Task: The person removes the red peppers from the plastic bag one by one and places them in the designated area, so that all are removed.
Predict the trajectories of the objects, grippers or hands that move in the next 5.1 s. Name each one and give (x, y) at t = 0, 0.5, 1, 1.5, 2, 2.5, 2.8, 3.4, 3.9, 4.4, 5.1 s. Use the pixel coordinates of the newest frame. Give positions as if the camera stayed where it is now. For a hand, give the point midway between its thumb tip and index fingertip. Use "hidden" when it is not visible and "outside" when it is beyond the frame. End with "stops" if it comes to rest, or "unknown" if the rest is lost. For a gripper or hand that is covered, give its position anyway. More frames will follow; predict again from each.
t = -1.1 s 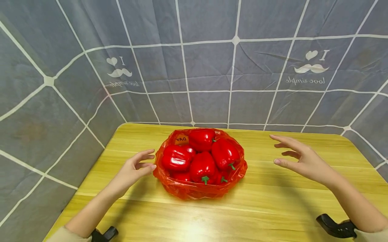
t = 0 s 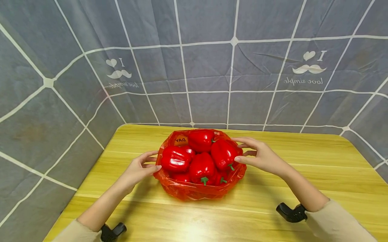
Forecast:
red bell pepper: (225, 155) (225, 155) (224, 154) (224, 154) (225, 154) (229, 148) (240, 138) (262, 136) (266, 144) (260, 148) (255, 142)
right hand: (232, 151) (227, 153) (226, 156) (226, 156) (228, 155) (232, 150) (244, 140) (266, 136) (269, 142) (263, 147) (258, 140)

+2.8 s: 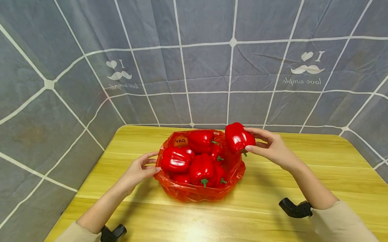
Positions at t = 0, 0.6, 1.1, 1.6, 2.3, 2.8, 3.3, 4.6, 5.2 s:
red bell pepper: (239, 138) (261, 136) (265, 144) (259, 148) (255, 142) stops
right hand: (244, 139) (266, 135) (269, 142) (263, 146) (258, 140) (257, 135) (259, 135) (245, 153) (214, 167)

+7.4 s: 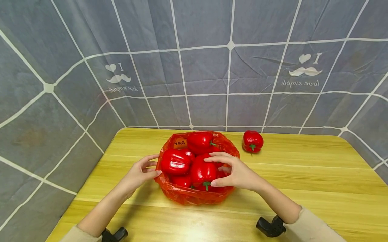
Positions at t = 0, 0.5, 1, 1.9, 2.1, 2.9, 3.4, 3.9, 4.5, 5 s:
red bell pepper: (204, 170) (209, 167) (233, 147) (279, 145) (280, 148) (275, 152) (274, 148) (274, 145) stops
right hand: (206, 172) (211, 166) (239, 147) (283, 143) (285, 145) (278, 149) (278, 146) (277, 142) (276, 140) (280, 136)

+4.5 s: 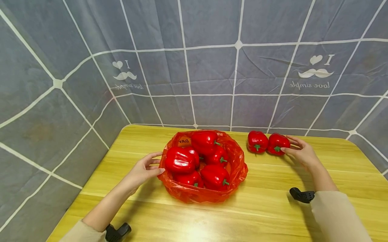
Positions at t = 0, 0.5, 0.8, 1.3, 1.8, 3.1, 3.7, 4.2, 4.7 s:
red bell pepper: (181, 160) (181, 160) (181, 160) (181, 160) (181, 160) (179, 160) (180, 160) (186, 151) (211, 136)
right hand: (282, 141) (286, 138) (285, 137) (261, 138) (218, 150) (178, 165) (178, 165) (187, 154) (213, 138)

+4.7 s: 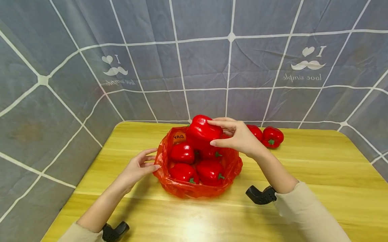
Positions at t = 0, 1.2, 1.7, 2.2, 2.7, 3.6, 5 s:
red bell pepper: (206, 130) (266, 127) (292, 135) (299, 143) (303, 147) (300, 151) (292, 136)
right hand: (208, 132) (270, 127) (297, 135) (304, 143) (307, 147) (303, 148) (293, 135)

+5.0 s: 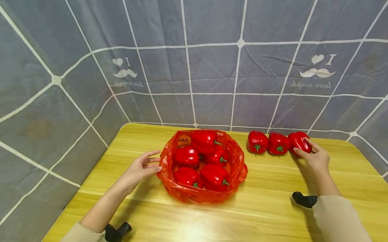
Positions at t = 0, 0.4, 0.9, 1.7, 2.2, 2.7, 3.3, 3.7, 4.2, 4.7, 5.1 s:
red bell pepper: (204, 141) (204, 141) (204, 141) (204, 141) (204, 141) (204, 141) (204, 141) (204, 142) (204, 142) (205, 138) (226, 128)
right hand: (300, 142) (300, 142) (301, 143) (290, 131) (255, 127) (221, 130) (205, 139) (205, 139) (204, 139) (209, 134) (232, 125)

